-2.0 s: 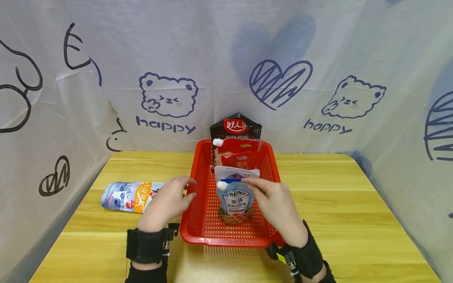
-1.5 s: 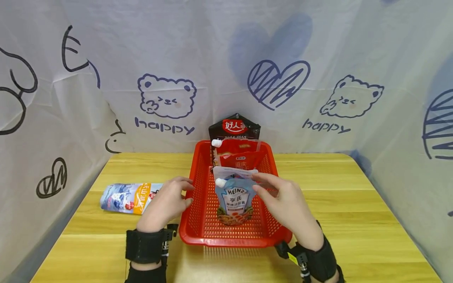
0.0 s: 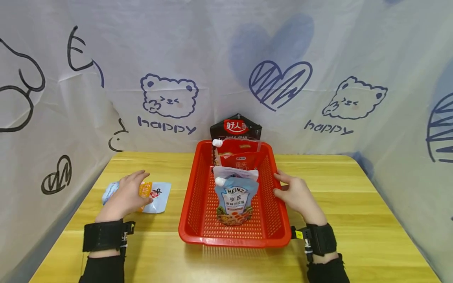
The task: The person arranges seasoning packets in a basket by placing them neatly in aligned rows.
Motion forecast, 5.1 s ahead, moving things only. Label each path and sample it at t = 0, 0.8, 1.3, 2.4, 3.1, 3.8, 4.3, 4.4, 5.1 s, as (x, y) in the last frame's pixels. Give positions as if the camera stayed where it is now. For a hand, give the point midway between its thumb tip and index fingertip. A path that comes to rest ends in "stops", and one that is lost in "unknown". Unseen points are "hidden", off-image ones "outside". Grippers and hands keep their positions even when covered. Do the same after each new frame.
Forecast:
blue and orange salt pouch: (142, 194) (140, 197) (140, 194) (147, 177) (175, 176) (208, 190) (215, 195) (217, 197) (221, 198)
left hand: (154, 185) (138, 190) (140, 189) (149, 173) (175, 167) (209, 180) (217, 184) (218, 185) (224, 186)
right hand: (270, 179) (270, 179) (270, 179) (270, 179) (270, 179) (275, 171) (253, 178) (246, 182) (238, 186)

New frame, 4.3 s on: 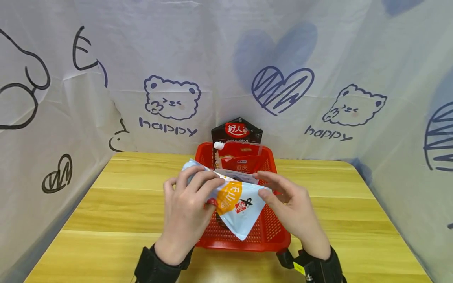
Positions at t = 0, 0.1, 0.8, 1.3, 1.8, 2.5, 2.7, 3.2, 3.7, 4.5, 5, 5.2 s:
blue and orange salt pouch: (222, 196) (224, 197) (228, 198) (232, 198) (233, 207) (231, 208) (230, 205) (227, 195) (229, 196) (232, 206) stops
left hand: (219, 186) (220, 187) (225, 189) (227, 195) (227, 201) (222, 202) (221, 199) (217, 190) (217, 190) (224, 191) (221, 193) (220, 192)
right hand: (254, 181) (247, 185) (239, 189) (244, 189) (243, 197) (245, 185) (247, 179) (244, 184) (246, 185) (243, 194) (239, 196) (242, 190)

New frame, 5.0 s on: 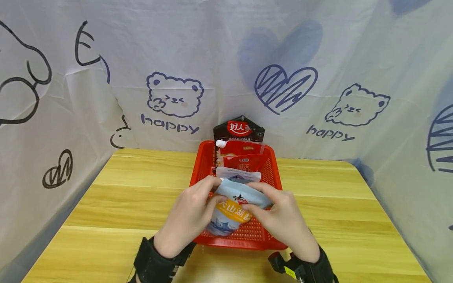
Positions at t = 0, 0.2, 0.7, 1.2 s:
right hand: (241, 194) (245, 188) (247, 187) unknown

